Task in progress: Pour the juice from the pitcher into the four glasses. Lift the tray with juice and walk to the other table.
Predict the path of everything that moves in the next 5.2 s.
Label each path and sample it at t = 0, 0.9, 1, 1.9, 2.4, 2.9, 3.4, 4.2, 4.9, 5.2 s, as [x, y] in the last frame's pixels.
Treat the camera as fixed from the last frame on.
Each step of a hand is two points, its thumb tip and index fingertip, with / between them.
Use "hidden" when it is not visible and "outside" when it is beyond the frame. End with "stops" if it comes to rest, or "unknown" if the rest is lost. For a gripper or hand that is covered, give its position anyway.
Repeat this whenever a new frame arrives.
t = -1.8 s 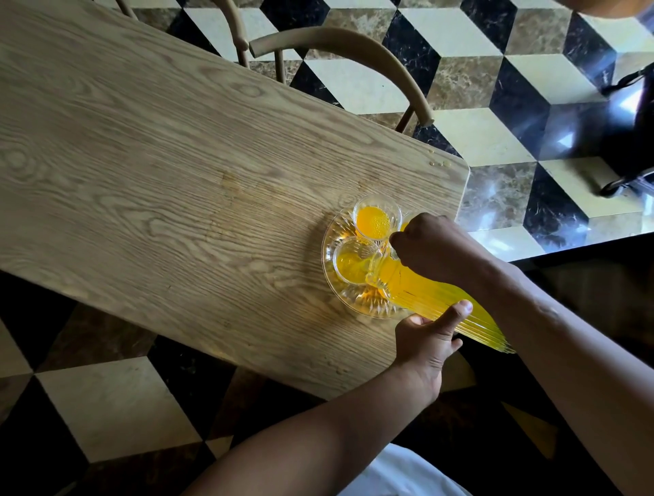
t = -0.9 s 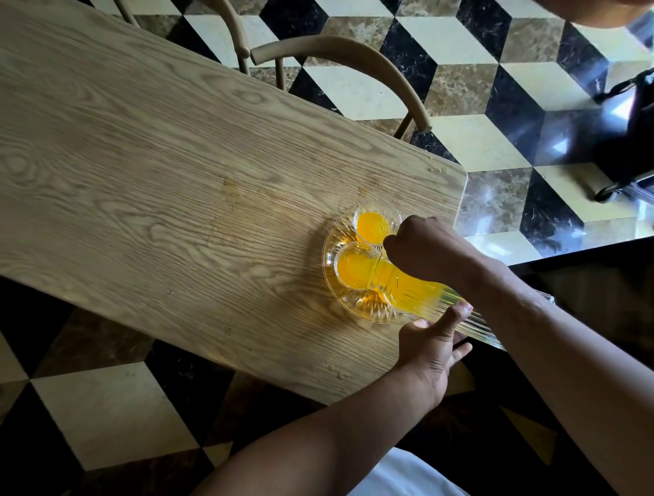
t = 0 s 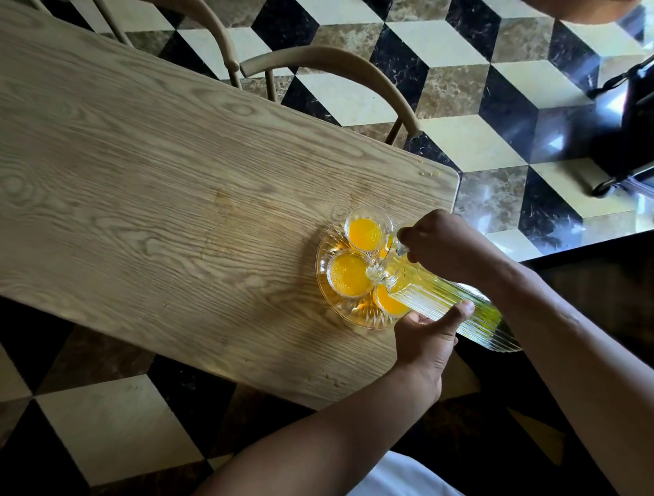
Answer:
ribbed glass pitcher: [441, 299] [450, 260] [449, 259] [439, 248] [437, 242] [434, 245] [432, 241] [238, 124] [257, 200] [254, 201]
left hand: [487, 308]/[439, 320] [484, 260]/[447, 283] [483, 257]/[448, 282] [475, 245]/[458, 266] unknown
right hand: [402, 233]/[414, 258] [409, 195]/[416, 218] [407, 194]/[413, 216] [393, 198]/[399, 212] [388, 196]/[395, 206] [390, 194]/[392, 211] [435, 141]/[429, 176] [225, 126]/[233, 164] [232, 241]/[228, 230] [226, 240]/[227, 234]

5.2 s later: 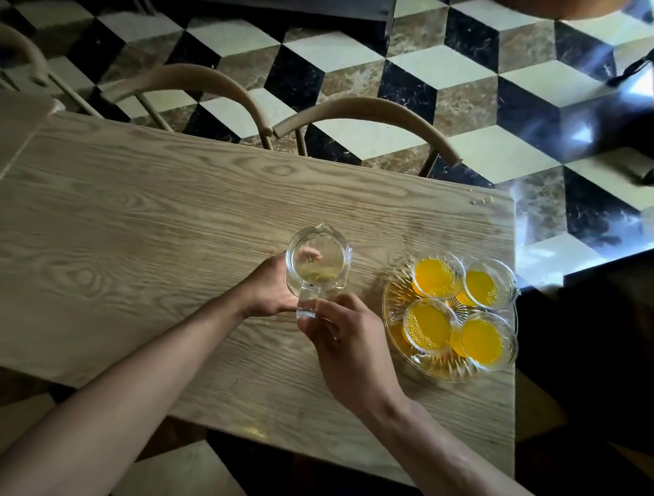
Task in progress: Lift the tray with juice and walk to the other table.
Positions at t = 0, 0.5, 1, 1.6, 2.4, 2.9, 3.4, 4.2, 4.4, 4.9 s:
round clear tray with four glasses of juice: [449, 318] [449, 318] [449, 318] [449, 318] [449, 318] [449, 313] [449, 313] [457, 326] [459, 339] [456, 397]
left hand: [319, 300]/[317, 259] [304, 315]/[304, 262] [289, 301]/[283, 248] [383, 356]/[390, 346] [378, 310]/[366, 303] [385, 296]/[376, 289] [382, 299]/[382, 295] [380, 313]/[385, 309] [381, 328]/[386, 324] [372, 407]/[369, 404]
right hand: [303, 317]/[301, 309] [317, 329]/[320, 310] [512, 320]/[519, 280] [574, 364]/[582, 338] [513, 335]/[518, 330] [506, 322]/[505, 327] [501, 322]/[504, 327] [510, 330]/[512, 338] [514, 339]/[516, 348] [500, 368]/[506, 376]

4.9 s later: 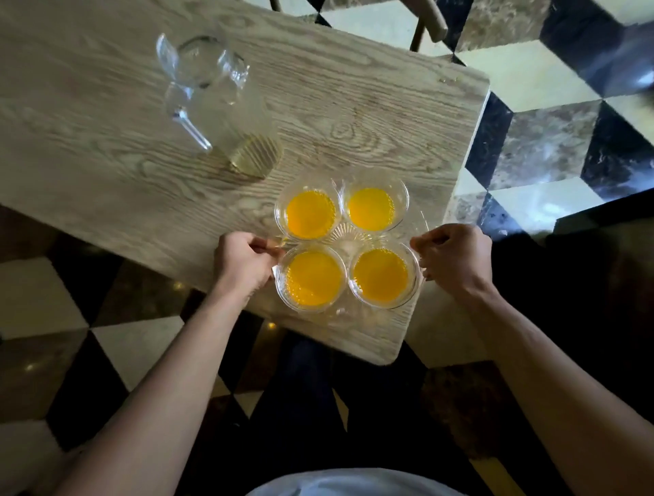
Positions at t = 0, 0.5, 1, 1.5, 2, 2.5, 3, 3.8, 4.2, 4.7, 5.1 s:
round clear tray with four glasses of juice: [352, 248] [260, 293] [120, 332] outside outside outside outside outside outside outside outside
left hand: [283, 260]/[276, 252] [199, 325]/[196, 319] [48, 403]/[59, 380] outside outside outside outside outside outside outside outside
right hand: [413, 239]/[415, 247] [325, 251]/[329, 257] [172, 271]/[177, 276] [12, 276]/[18, 279] outside outside outside outside outside outside outside

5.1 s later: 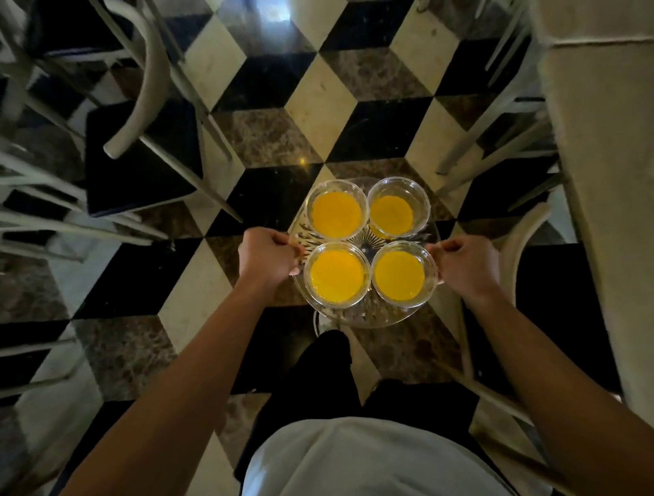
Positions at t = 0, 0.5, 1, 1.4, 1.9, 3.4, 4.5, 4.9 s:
round clear tray with four glasses of juice: [366, 253] [351, 165] [377, 57] outside outside outside outside outside
left hand: [291, 253]/[297, 250] [284, 166]/[292, 160] [314, 65]/[320, 64] outside outside outside outside outside
right hand: [428, 246]/[429, 253] [408, 159]/[410, 166] [430, 59]/[432, 61] outside/[463, 0] outside outside outside outside

